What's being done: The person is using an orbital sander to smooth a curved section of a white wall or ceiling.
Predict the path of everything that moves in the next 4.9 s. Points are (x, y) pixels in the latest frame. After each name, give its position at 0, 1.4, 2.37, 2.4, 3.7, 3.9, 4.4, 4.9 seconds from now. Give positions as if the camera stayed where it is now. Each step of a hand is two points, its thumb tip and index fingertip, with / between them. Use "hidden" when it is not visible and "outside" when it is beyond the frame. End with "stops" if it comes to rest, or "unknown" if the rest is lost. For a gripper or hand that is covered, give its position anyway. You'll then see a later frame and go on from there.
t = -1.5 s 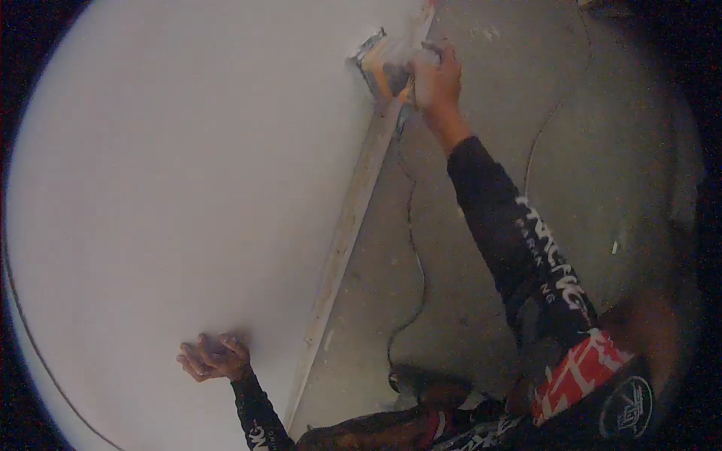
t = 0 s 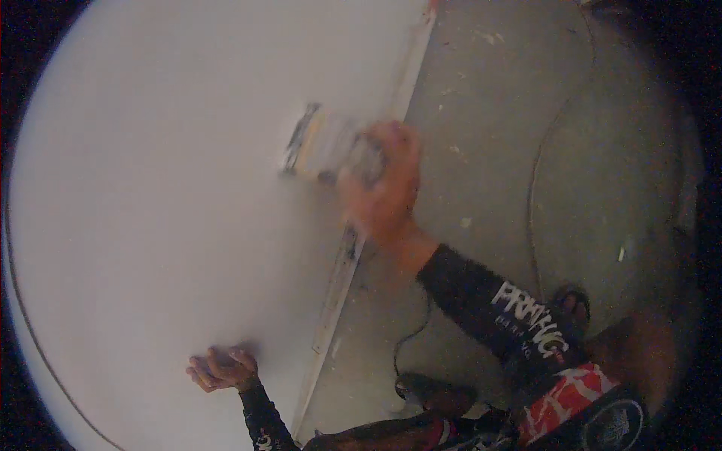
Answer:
orange and gray orbital sander: (329, 148) (368, 27) (342, 144) (349, 127) (280, 215) (245, 208) outside (204, 241)
left hand: (226, 345)/(204, 347) (225, 355)/(202, 357) (220, 364)/(199, 363) (220, 365)/(199, 365) (229, 361)/(196, 354) (229, 352)/(195, 343) stops
right hand: (353, 167)/(370, 126) (390, 16)/outside (359, 173)/(381, 131) (366, 153)/(391, 109) (305, 254)/(303, 197) (284, 270)/(252, 238) outside (242, 294)/(202, 265)

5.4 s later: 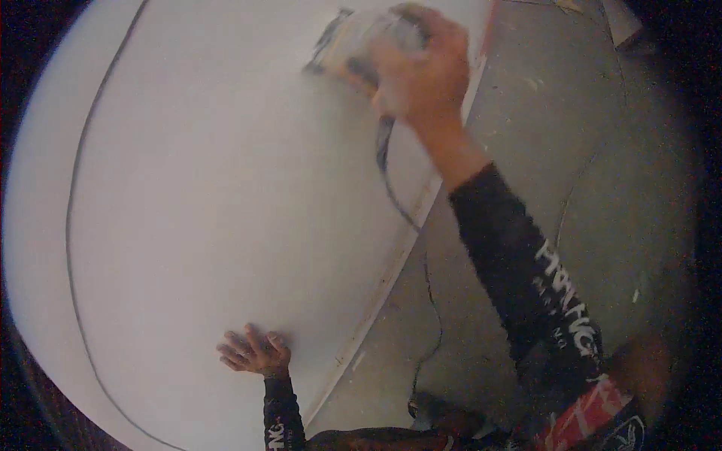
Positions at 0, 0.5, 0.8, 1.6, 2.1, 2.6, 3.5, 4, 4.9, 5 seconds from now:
orange and gray orbital sander: (363, 48) (293, 155) (267, 239) (254, 186) (230, 235) (350, 88) (177, 139) (185, 416) (98, 297) (94, 296)
left hand: (270, 331)/(242, 320) (264, 333)/(240, 322) (267, 329)/(242, 318) (267, 336)/(244, 327) (246, 332)/(223, 321) (234, 352)/(203, 346) (235, 379)/(210, 373) (245, 428)/(225, 424) (228, 415)/(204, 412) (228, 416)/(204, 413)
right hand: (380, 42)/(402, 11) (315, 187)/(315, 140) (291, 293)/(263, 281) (276, 205)/(268, 156) (255, 262)/(228, 239) (367, 66)/(394, 23) (153, 111)/(146, 47) (193, 435)/(165, 431) unknown

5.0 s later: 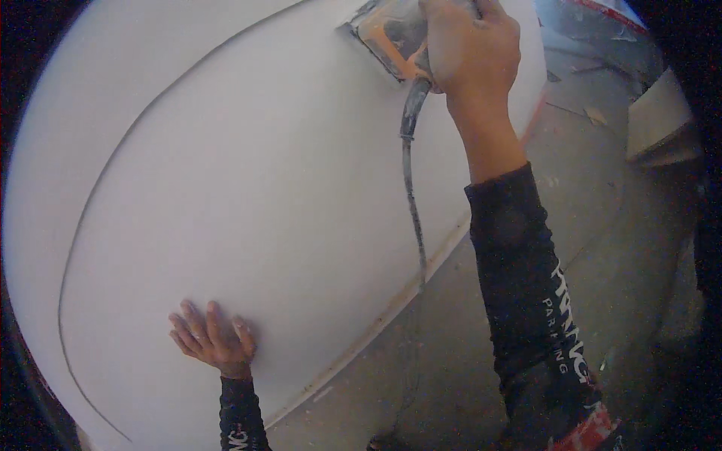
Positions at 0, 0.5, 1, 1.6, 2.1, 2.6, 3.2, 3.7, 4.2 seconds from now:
orange and gray orbital sander: (397, 35) (312, 95) (369, 188) (440, 107) (345, 192) (440, 134) (489, 90) (475, 75) (362, 256)
left hand: (231, 316)/(207, 298) (240, 307)/(214, 292) (265, 310)/(243, 295) (273, 316)/(251, 304) (270, 318)/(250, 303) (271, 317)/(249, 303) (268, 312)/(247, 297) (261, 308)/(236, 289) (274, 282)/(232, 262)
right hand: outside (321, 132)/(335, 70) (365, 233)/(362, 201) (450, 119)/(467, 77) (356, 256)/(341, 235) (454, 153)/(472, 122) (509, 78)/(518, 64) (492, 80)/(511, 56) (365, 315)/(357, 303)

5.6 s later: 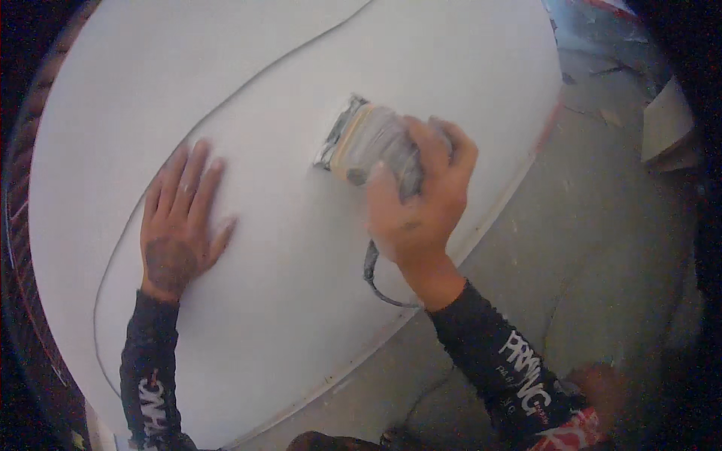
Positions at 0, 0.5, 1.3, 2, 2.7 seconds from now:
orange and gray orbital sander: (372, 147) (341, 136) (323, 150) (209, 209) (174, 295)
left hand: (221, 213)/(213, 160) (183, 330)/(167, 308) (172, 327)/(162, 310) (164, 288)/(156, 262) (156, 308)/(144, 295)
right hand: (392, 165)/(410, 115) (375, 125)/(393, 77) (329, 131)/(352, 97) (216, 243)/(274, 157) (177, 321)/(198, 273)

